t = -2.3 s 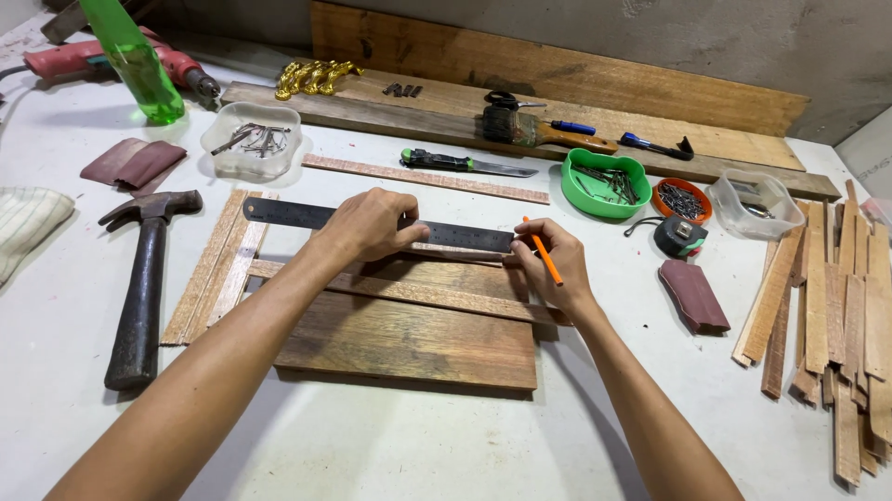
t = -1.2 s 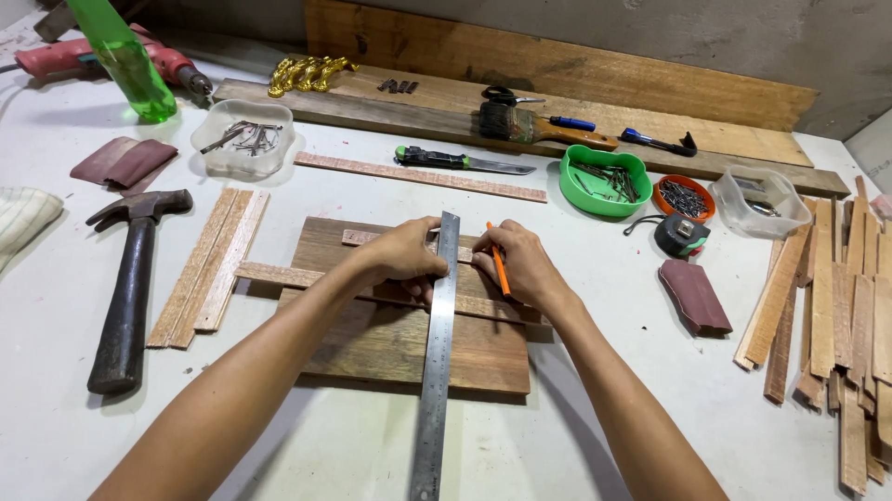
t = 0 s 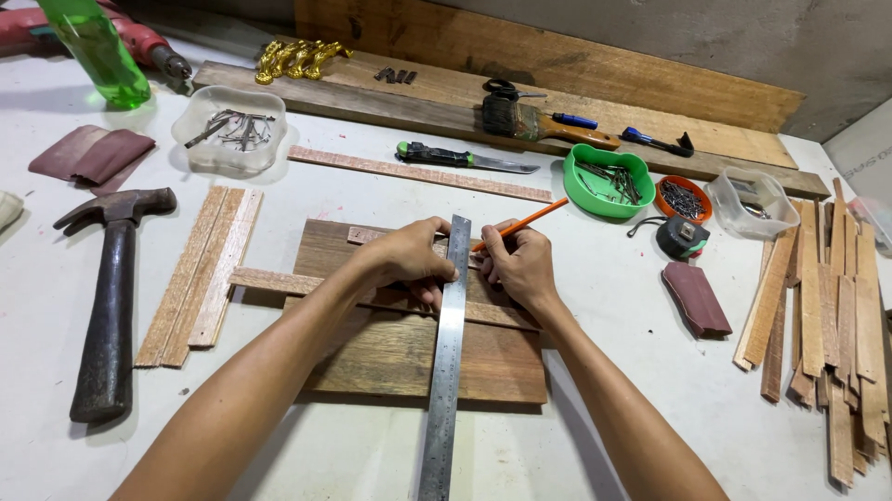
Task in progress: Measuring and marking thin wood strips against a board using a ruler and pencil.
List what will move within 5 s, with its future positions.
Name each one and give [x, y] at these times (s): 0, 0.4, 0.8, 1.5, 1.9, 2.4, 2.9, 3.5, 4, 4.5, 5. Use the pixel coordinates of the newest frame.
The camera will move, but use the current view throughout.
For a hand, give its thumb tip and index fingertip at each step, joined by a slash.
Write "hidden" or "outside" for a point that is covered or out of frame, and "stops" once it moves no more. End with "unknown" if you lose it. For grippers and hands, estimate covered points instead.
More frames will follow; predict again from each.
steel ruler: [447, 359] [449, 356] [449, 356] [452, 353] [452, 354] [449, 355] [452, 346] [538, 373] [629, 361] [651, 302] [651, 302]
orange pencil: [521, 224] [517, 225] [513, 226] [514, 227] [516, 226] [524, 219] [519, 258] [526, 260] stops
short thin wood strip: [401, 242] [400, 241] [400, 241] [401, 240] [402, 241] [407, 242] [426, 251] stops
left hand: [453, 268]/[451, 241] [450, 265]/[449, 238] [451, 265]/[450, 236] [453, 267]/[449, 239] [454, 268]/[449, 236] [450, 266]/[449, 232] [451, 265]/[441, 220] [575, 291]/[576, 249] [710, 374]/[673, 314] [654, 295]/[667, 293] [643, 291]/[662, 292]
right hand: [484, 229]/[481, 242] [481, 232]/[480, 245] [478, 237]/[477, 246] [478, 235]/[478, 242] [480, 235]/[479, 243] [495, 230]/[495, 237] [506, 278]/[527, 238] [625, 301]/[627, 248] [739, 342]/[744, 314] [708, 368]/[728, 335] [704, 364]/[719, 340]

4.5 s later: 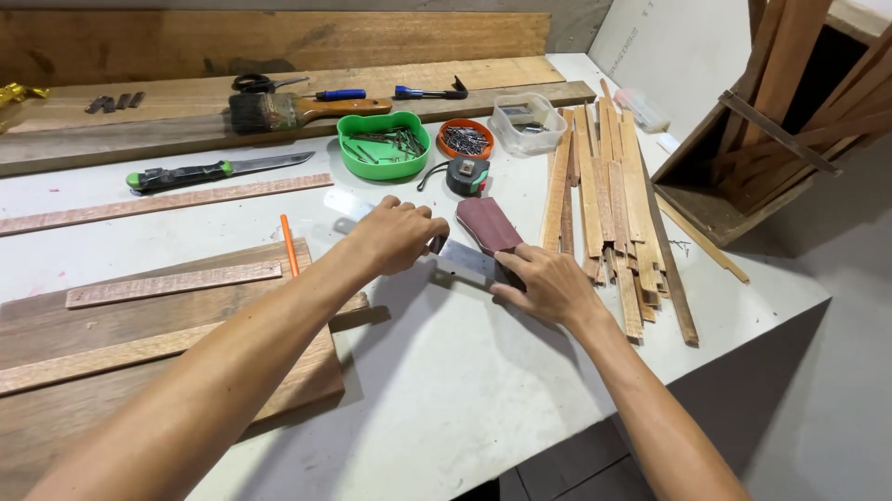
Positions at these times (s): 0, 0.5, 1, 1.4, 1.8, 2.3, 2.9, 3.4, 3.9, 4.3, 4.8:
orange pencil: [290, 248] [290, 248] [290, 248] [290, 248] [290, 248] [287, 242] [421, 250] [442, 236] [435, 231] [438, 223] [438, 223]
short thin wood strip: [176, 283] [176, 283] [176, 283] [176, 283] [176, 283] [176, 283] [176, 283] [176, 283] [176, 283] [176, 283] [202, 285]
left hand: [422, 245]/[436, 238] [422, 244]/[442, 239] [393, 274]/[404, 251] [269, 252]/[281, 234] [256, 229]/[287, 223] [265, 219]/[272, 230] [389, 235]/[392, 238] [409, 213]/[410, 217] [403, 228]/[397, 226] [290, 246]/[284, 242] [196, 296]/[192, 275]
right hand: [493, 292]/[502, 256] [493, 290]/[501, 262] [467, 285]/[474, 266] [335, 271]/[336, 256] [311, 261]/[306, 255] [298, 262]/[311, 256] [435, 270]/[455, 263] [463, 251]/[472, 245] [454, 240]/[468, 241] [329, 264]/[341, 254] [247, 288]/[252, 272]

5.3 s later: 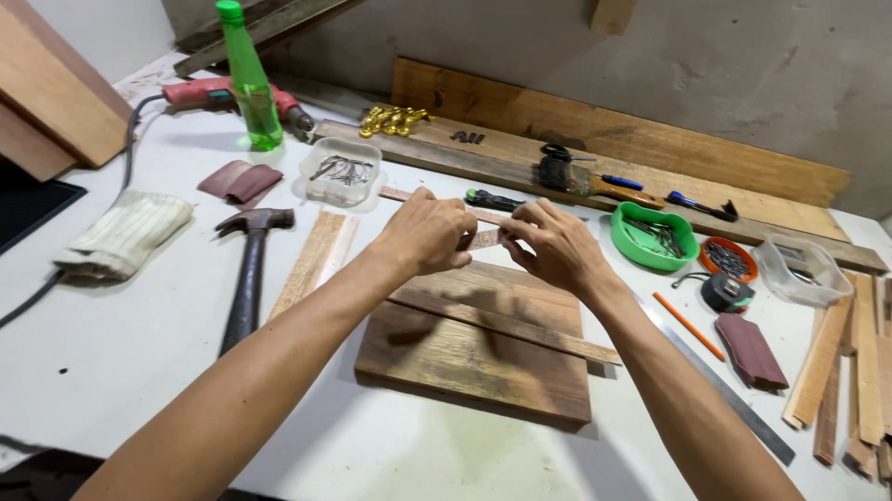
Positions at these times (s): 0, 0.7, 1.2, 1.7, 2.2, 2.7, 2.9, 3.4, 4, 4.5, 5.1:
short thin wood strip: [474, 241] [335, 269] [343, 273] [343, 273] [345, 272] [346, 273] [342, 273] [327, 266] stops
long thin wood strip: [474, 316] [474, 316] [474, 316] [474, 316] [474, 316] [474, 316] [474, 316] [474, 316] [485, 322] [506, 302] [496, 235]
left hand: [465, 260]/[456, 242] [342, 253]/[327, 240] [353, 258]/[333, 240] [354, 258]/[333, 240] [356, 258]/[333, 232] [360, 258]/[336, 236] [355, 235]/[334, 227] [451, 308]/[454, 289] [463, 320]/[462, 311] [487, 313]/[492, 287] [473, 233]/[489, 224]
right hand: [507, 242]/[504, 229] [370, 247]/[365, 240] [370, 248]/[357, 245] [369, 246]/[354, 241] [367, 246]/[352, 243] [369, 244]/[353, 237] [379, 244]/[366, 235] [511, 326]/[503, 304] [523, 339]/[523, 322] [553, 332]/[559, 316] [544, 258]/[544, 239]

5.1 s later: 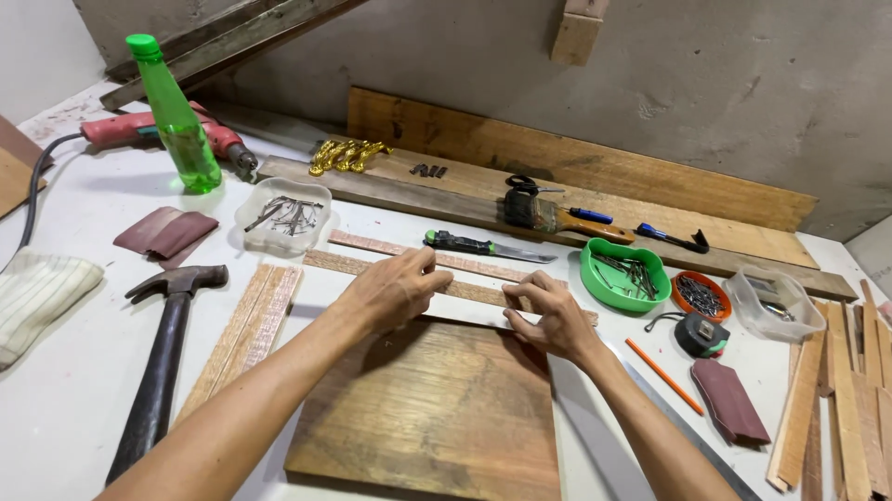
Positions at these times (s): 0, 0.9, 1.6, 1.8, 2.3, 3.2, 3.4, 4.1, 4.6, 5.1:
long thin wood strip: [453, 288] [444, 275] [441, 272] [442, 279] [445, 280] [447, 341] [435, 369] stops
long thin pinkish wood strip: [453, 263] [453, 263] [444, 261] [445, 265] [448, 268] [451, 322] [439, 359] [439, 352] [439, 331] [441, 323]
left hand: [427, 286]/[444, 276] [415, 273]/[416, 271] [418, 271]/[417, 260] [412, 274]/[418, 259] [416, 275]/[426, 256] [410, 337]/[426, 307] [404, 376]/[417, 343] [409, 346]/[410, 340] [415, 336]/[412, 319] [414, 326]/[412, 322]
right hand: [508, 313]/[507, 292] [495, 291]/[499, 286] [490, 289]/[494, 282] [493, 293]/[505, 287] [492, 290]/[494, 271] [512, 362]/[505, 327] [495, 395]/[494, 371] [504, 370]/[501, 365] [505, 346]/[501, 333] [502, 337]/[499, 326]

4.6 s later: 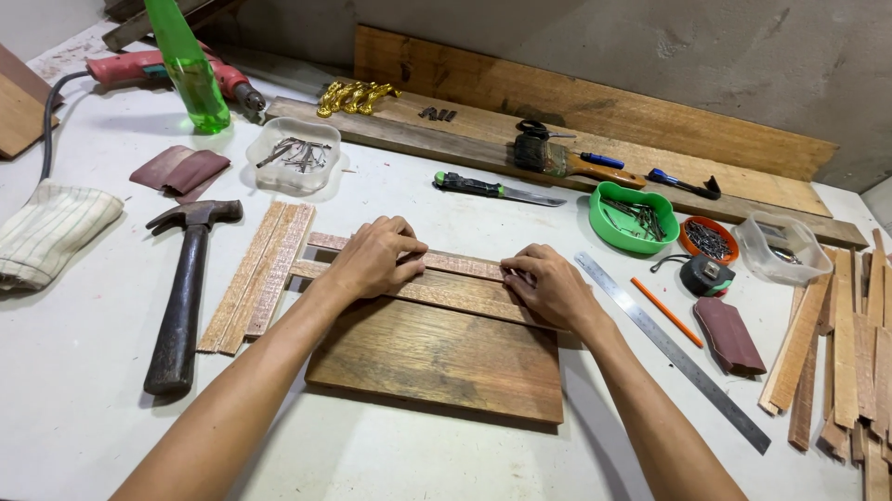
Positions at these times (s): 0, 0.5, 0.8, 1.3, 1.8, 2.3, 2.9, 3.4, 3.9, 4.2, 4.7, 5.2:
long thin wood strip: [439, 295] [439, 295] [439, 295] [442, 291] [444, 291] [447, 294] [447, 300] [448, 315] [453, 305] [456, 283] [454, 272] [452, 286]
long thin pinkish wood strip: [446, 263] [448, 255] [446, 261] [450, 260] [450, 260] [450, 260] [450, 260] [450, 260] [450, 260] [457, 236] [453, 221] [459, 210]
dark wooden board: [440, 327] [440, 327] [440, 327] [440, 327] [440, 327] [440, 324] [441, 327] [442, 327] [441, 316] [445, 295] [444, 279] [447, 276]
left hand: [423, 268]/[420, 252] [422, 259]/[420, 255] [419, 275]/[409, 264] [405, 296]/[405, 280] [407, 293]/[407, 279] [435, 308]/[411, 288] [424, 305]/[415, 293] [427, 335]/[416, 308] [437, 407]/[448, 313] [440, 380]/[450, 289] [448, 351]/[442, 270] [445, 369]/[439, 286]
right hand: [509, 278]/[505, 267] [505, 271]/[503, 261] [505, 278]/[505, 265] [505, 316]/[504, 301] [505, 317]/[506, 303] [503, 319]/[508, 309] [508, 325]/[511, 321] [498, 355]/[510, 335] [492, 417]/[493, 315] [493, 387]/[493, 294] [490, 365]/[492, 282] [491, 358]/[490, 296]

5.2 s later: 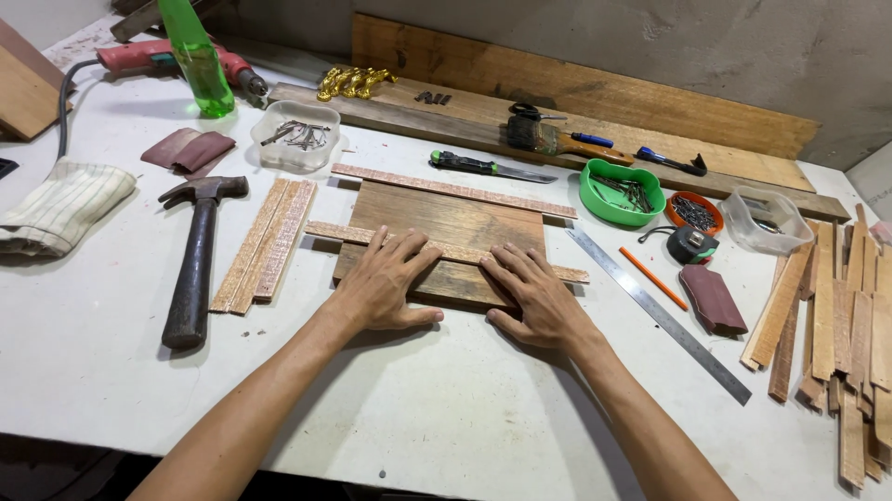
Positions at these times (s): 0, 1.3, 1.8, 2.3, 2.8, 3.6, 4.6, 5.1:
short thin wood strip: [286, 238] [286, 238] [286, 238] [286, 238] [286, 238] [285, 230] [336, 210] [356, 211]
left hand: [443, 326]/[436, 251] [457, 315]/[427, 250] [458, 319]/[427, 253] [401, 287]/[366, 249] [239, 206]/[244, 217] [279, 247]/[262, 231] [332, 236]/[320, 228] [357, 236]/[342, 229]
right hand: [486, 315]/[484, 258] [487, 311]/[489, 252] [488, 310]/[488, 254] [425, 287]/[414, 229] [296, 251]/[294, 199] [304, 207]/[293, 208] [390, 229]/[390, 220] [383, 237]/[384, 228]

